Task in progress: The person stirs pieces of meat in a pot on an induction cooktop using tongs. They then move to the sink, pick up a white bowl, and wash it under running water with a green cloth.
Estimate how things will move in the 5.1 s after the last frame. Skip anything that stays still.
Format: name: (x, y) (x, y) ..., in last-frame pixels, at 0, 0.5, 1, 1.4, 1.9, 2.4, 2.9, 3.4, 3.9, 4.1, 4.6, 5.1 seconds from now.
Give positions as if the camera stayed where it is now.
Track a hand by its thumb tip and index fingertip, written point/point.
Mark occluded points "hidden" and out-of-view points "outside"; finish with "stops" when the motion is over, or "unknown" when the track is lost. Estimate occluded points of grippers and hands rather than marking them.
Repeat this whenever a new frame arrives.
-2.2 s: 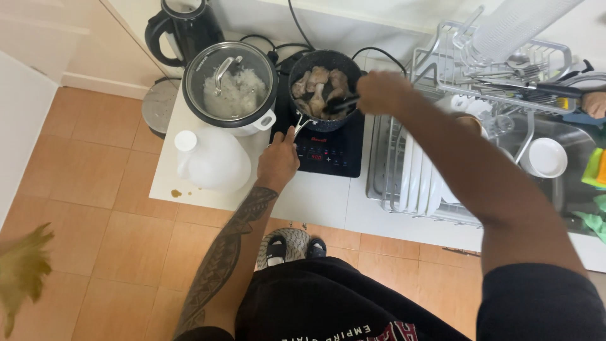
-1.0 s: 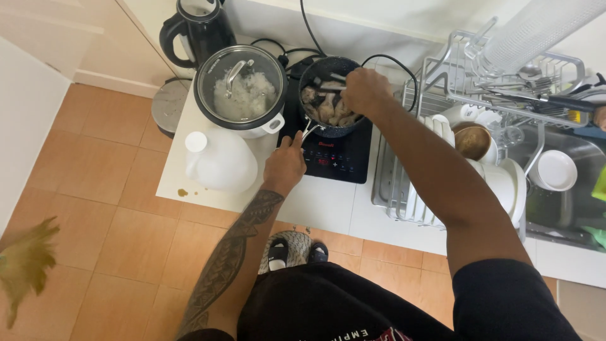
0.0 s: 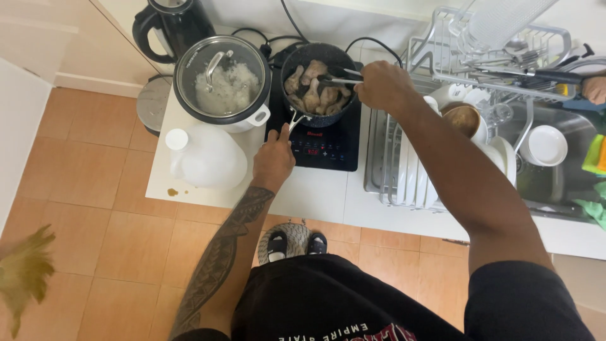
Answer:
metal tongs with black tips: (348, 79) (341, 88) (337, 112) (353, 133) (374, 138) (375, 137) (376, 131) (278, 113) (304, 134) (319, 156) (338, 199) (335, 212)
glass pot lid: (222, 78) (222, 78) (222, 78) (237, 84) (292, 56) (322, 74) (318, 81) stops
left hand: (289, 145)/(286, 125) (296, 139)/(288, 115) (305, 161)/(307, 152) (240, 66)/(232, 62) (296, 49)/(287, 45) (329, 68)/(320, 66) (343, 136)/(337, 115) (284, 160)/(282, 145) (304, 174)/(295, 164) (309, 194)/(299, 181) (326, 227)/(321, 214) (316, 233)/(316, 213)
right hand: (361, 89)/(371, 92) (346, 102)/(359, 79) (333, 135)/(346, 117) (353, 147)/(361, 135) (371, 159)/(377, 145) (373, 162)/(377, 148) (366, 152)/(372, 134) (294, 154)/(295, 132) (308, 174)/(304, 158) (309, 185)/(303, 173) (326, 218)/(322, 211) (320, 226)/(316, 219)

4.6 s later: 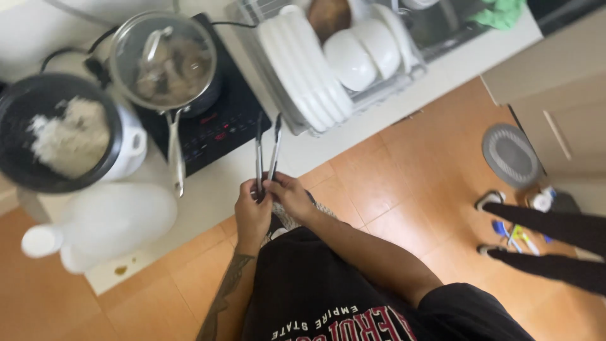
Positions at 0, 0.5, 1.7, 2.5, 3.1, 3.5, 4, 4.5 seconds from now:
metal tongs with black tips: (267, 156) (275, 169) (261, 136) (189, 155) (325, 128) (367, 123) (361, 120) (360, 122)
small white plate: (400, 36) (400, 36) (400, 36) (400, 36) (400, 36) (400, 36) (400, 36) (386, 28)
left hand: (272, 189)/(261, 181) (271, 199)/(259, 182) (261, 176)/(247, 160) (232, 194)/(225, 187) (327, 168)/(325, 157) (369, 152)/(349, 126) (391, 140)/(374, 122) (390, 140)/(367, 116)
right hand: (269, 181)/(262, 177) (271, 191)/(264, 187) (265, 153)/(261, 144) (212, 184)/(209, 149) (332, 160)/(343, 132) (392, 140)/(389, 112) (402, 83)/(410, 56) (393, 60)/(400, 39)

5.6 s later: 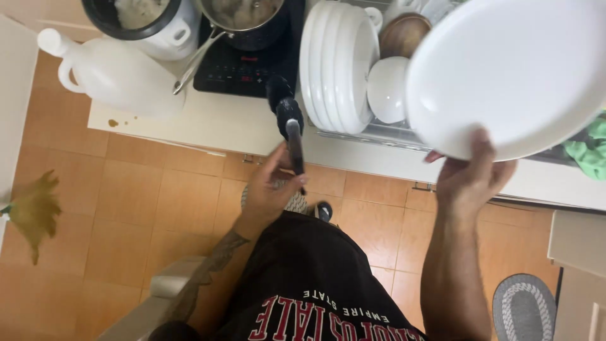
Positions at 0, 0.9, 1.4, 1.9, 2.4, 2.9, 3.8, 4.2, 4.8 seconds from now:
metal tongs with black tips: (292, 133) (243, 136) (251, 134) (253, 135) (239, 132) (225, 123) (225, 123) hidden hidden
small white plate: (511, 78) (240, 132) (241, 132) (242, 134) (233, 129) (256, 140) stops
light green cloth: (589, 152) (589, 152) (589, 152) (589, 152) (589, 152) (589, 152) (589, 152) (589, 152) (605, 144)
left hand: (307, 180)/(293, 139) (189, 142)/(198, 121) (200, 137)/(210, 118) (202, 137)/(212, 118) (199, 139)/(196, 124) (274, 164)/(283, 141) (507, 220)/(527, 210) (551, 201)/(561, 188) (547, 165)/(550, 146)
right hand: (483, 133)/(481, 119) (247, 151)/(247, 153) (247, 152)/(246, 149) (254, 151)/(249, 162) (252, 154)/(260, 164) (276, 169)/(285, 145) (511, 224)/(519, 211) (569, 204)/(570, 199) (599, 154)/outside

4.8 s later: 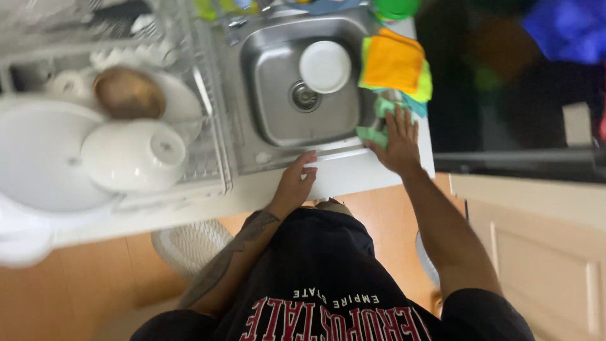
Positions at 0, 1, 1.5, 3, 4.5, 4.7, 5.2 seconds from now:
light green cloth: (381, 125) (250, 164) (358, 136) (287, 163) (311, 167) stops
small white bowl: (325, 66) (325, 66) (325, 66) (325, 66) (325, 66) (326, 69) (316, 90)
left hand: (314, 174)/(314, 153) (260, 192)/(244, 177) (287, 176)/(277, 160) (301, 187)/(294, 166) (326, 90)/(326, 66) (330, 96)/(330, 86) (319, 113)/(318, 111)
right hand: (368, 142)/(390, 111) (261, 189)/(248, 172) (367, 144)/(364, 133) (307, 181)/(299, 162) (355, 147)/(350, 139) stops

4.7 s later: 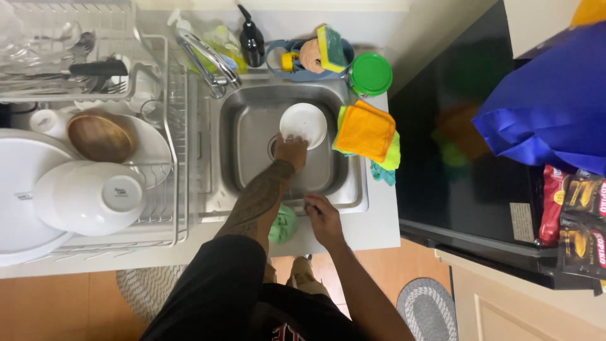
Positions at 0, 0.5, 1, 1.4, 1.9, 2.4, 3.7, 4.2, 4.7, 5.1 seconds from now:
small white bowl: (303, 126) (291, 144) (266, 142) (248, 135) (244, 131) (246, 133) (256, 119) (255, 132) (265, 136) (268, 123)
left hand: (303, 152)/(305, 142) (290, 167)/(289, 164) (265, 139)/(268, 143) (234, 133)/(237, 129) (230, 129)/(236, 126) (243, 119)/(252, 113) (246, 120)/(249, 115) (234, 121)/(245, 122) (246, 123)/(249, 121) (238, 105)/(250, 110)
right hand: (310, 209)/(306, 201) (311, 208)/(305, 201) (281, 130)/(276, 127) (221, 69)/(218, 64) (238, 60)/(239, 70) (224, 117)/(222, 110) (241, 148)/(234, 143) (256, 184)/(242, 145) (247, 157)/(243, 136) (271, 109)/(269, 114)

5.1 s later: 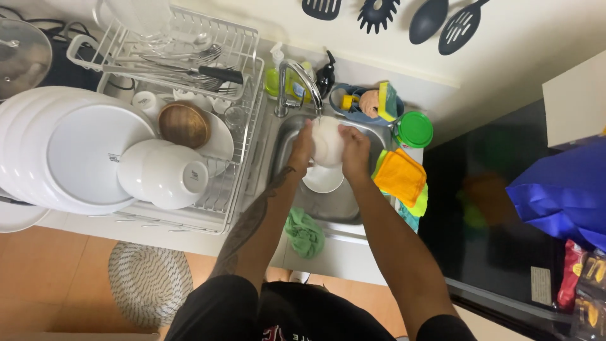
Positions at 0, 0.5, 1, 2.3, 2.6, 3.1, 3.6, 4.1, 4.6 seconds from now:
small white bowl: (327, 141) (318, 136) (313, 132) (318, 145) (315, 139) (316, 139) (319, 140) stops
left hand: (309, 121)/(314, 127) (302, 124)/(317, 120) (291, 125)/(306, 119) (304, 135)/(303, 133) (304, 120)/(307, 129) (300, 124)/(314, 121) (300, 127)/(306, 129) (306, 132)/(311, 128) (301, 126)/(315, 130)
right hand: (336, 129)/(332, 133) (336, 123)/(332, 120) (331, 114)/(335, 123) (316, 170)/(311, 137) (314, 151)/(315, 141) (342, 123)/(331, 126) (322, 139)/(320, 128) (312, 168)/(307, 138) (350, 126)/(342, 123)

